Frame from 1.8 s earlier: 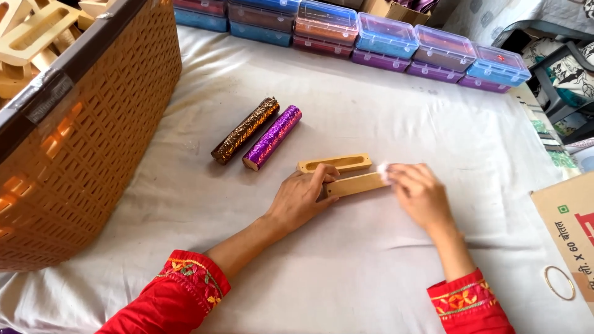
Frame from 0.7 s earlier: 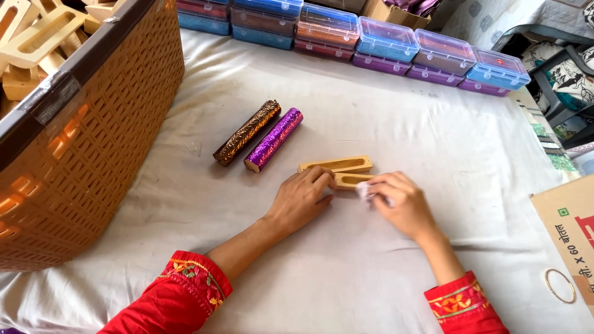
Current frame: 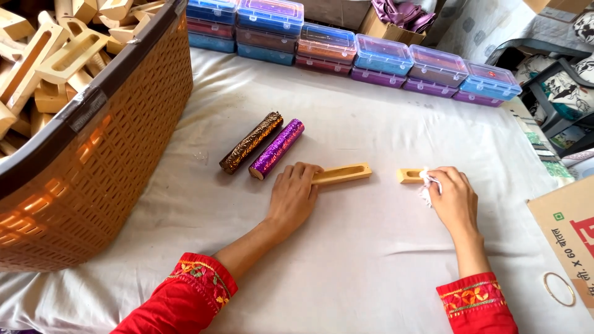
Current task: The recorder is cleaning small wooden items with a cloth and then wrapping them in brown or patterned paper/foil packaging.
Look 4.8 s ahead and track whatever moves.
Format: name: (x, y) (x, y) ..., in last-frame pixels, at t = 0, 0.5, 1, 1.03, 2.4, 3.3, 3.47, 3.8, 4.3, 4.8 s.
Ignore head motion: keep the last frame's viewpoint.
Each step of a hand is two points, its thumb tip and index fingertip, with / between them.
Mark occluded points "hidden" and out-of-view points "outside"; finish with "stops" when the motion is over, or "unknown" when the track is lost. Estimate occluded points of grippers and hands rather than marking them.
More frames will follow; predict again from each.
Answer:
grooved wooden block: (337, 173) (355, 186) (360, 190) (362, 192) (367, 192) (362, 193) (368, 189) (362, 193) stops
small white cloth: (427, 186) (378, 182) (380, 190) (384, 190) (349, 200) (379, 191) (341, 198) (379, 185) (374, 190) (380, 185)
left hand: (318, 189)/(320, 174) (333, 205)/(330, 173) (336, 209)/(333, 185) stops
right hand: (426, 185)/(423, 175) (382, 194)/(371, 183) (382, 191)/(375, 184) (386, 189)/(379, 183) (355, 204)/(349, 192) (382, 193)/(373, 184) (361, 205)/(347, 194) (385, 195)/(371, 183) (373, 197)/(365, 191) (379, 194)/(371, 187)

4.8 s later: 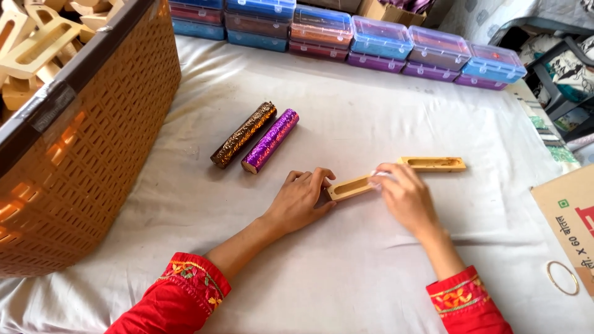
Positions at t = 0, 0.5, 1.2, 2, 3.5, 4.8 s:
small white cloth: (378, 177) (378, 177) (343, 189) (383, 172) (386, 178) (348, 184)
left hand: (333, 204)/(330, 179) (334, 204)/(330, 179) (337, 204)/(333, 178) (324, 194)/(329, 182) (331, 202)/(328, 177) (332, 202)/(325, 174)
right hand: (377, 186)/(369, 180) (379, 187)/(368, 177) (355, 198)/(347, 191) (387, 182)/(379, 174) (387, 183)/(380, 177) (364, 197)/(349, 185)

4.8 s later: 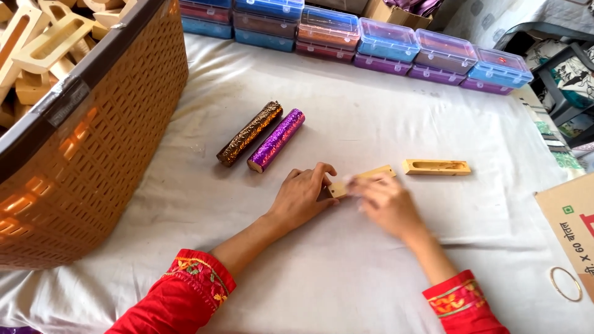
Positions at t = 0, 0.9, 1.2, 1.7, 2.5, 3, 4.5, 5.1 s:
grooved wooden block: (361, 181) (365, 182) (364, 179) (360, 188) (368, 191) (355, 189) (365, 189) (358, 190)
small white cloth: (352, 185) (338, 192) (389, 169) (388, 182) (341, 192) (355, 187) (352, 189) (358, 188)
left hand: (335, 202)/(330, 174) (338, 201)/(324, 190) (336, 199)/(327, 183) (335, 197)/(333, 174) (336, 203)/(335, 180) stops
right hand: (368, 198)/(353, 186) (360, 201)/(346, 189) (396, 183)/(383, 170) (392, 188)/(384, 180) (354, 202)/(345, 191) (363, 195)/(355, 190) (358, 197)/(352, 191) (366, 197)/(359, 190)

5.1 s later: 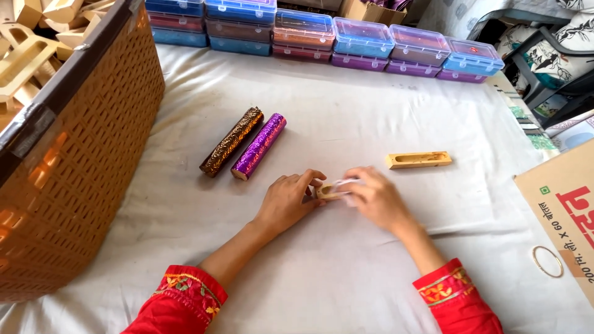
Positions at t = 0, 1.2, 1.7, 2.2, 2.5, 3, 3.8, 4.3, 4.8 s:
grooved wooden block: (343, 188) (342, 190) (345, 183) (342, 172) (340, 171) (348, 187) (352, 185) (343, 180) (351, 178)
small white cloth: (343, 186) (346, 186) (337, 186) (323, 187) (365, 165) (371, 175) (334, 192) (337, 179) (337, 178)
left hand: (325, 204)/(321, 179) (326, 208)/(320, 186) (327, 203)/(316, 190) (319, 198)/(311, 183) (322, 197)/(316, 182) (324, 204)/(321, 188) (323, 202)/(316, 189) (318, 195)/(316, 176) (323, 192)/(315, 183)
right hand: (352, 195)/(345, 188) (354, 192)/(346, 186) (351, 193)/(340, 186) (349, 192)/(337, 181) (377, 178)/(365, 166) (376, 182)/(372, 177) (347, 199)/(340, 196) (357, 190)/(345, 178) (350, 191)/(343, 186)

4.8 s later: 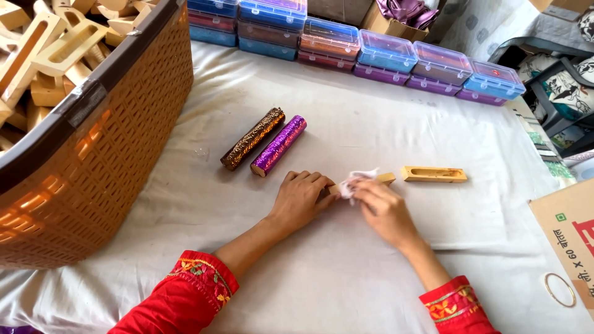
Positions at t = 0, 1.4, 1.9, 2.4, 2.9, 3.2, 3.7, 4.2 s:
grooved wooden block with dark marks: (434, 174) (434, 174) (420, 174) (368, 198) (370, 202) (366, 189) stops
grooved wooden block: (366, 185) (365, 192) (362, 192) (348, 198) (358, 206) (363, 202) stops
small white cloth: (354, 183) (546, 212) (530, 211) stops
left hand: (336, 196)/(329, 187) (331, 201)/(332, 177) (331, 199)/(331, 176) (334, 194)/(348, 170) (326, 199)/(336, 181) (334, 202)/(329, 178) (331, 203)/(327, 180) (330, 204)/(329, 169)
right hand: (363, 197)/(356, 192) (497, 197)/(515, 180) (421, 182)/(423, 162) (379, 189)/(359, 186) (391, 197)/(371, 185) (378, 203)/(377, 179) (372, 210)/(370, 185) (373, 210)/(372, 182)

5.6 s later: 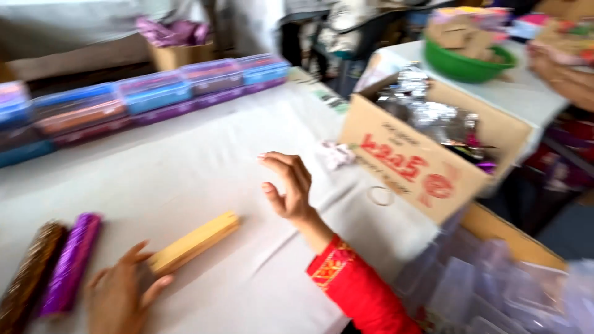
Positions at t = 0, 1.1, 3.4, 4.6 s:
grooved wooden block with dark marks: (193, 239) (193, 239) (193, 239) outside
grooved wooden block: (198, 249) (198, 249) (198, 249) outside
brown and silver foil sheet: hidden hidden (271, 177) (230, 246)
left hand: (172, 278)/(144, 243) (151, 290)/(144, 269) unknown
right hand: (262, 179)/(263, 159) (423, 120)/(428, 95) (234, 196)/(233, 194) (211, 196)/(201, 197)

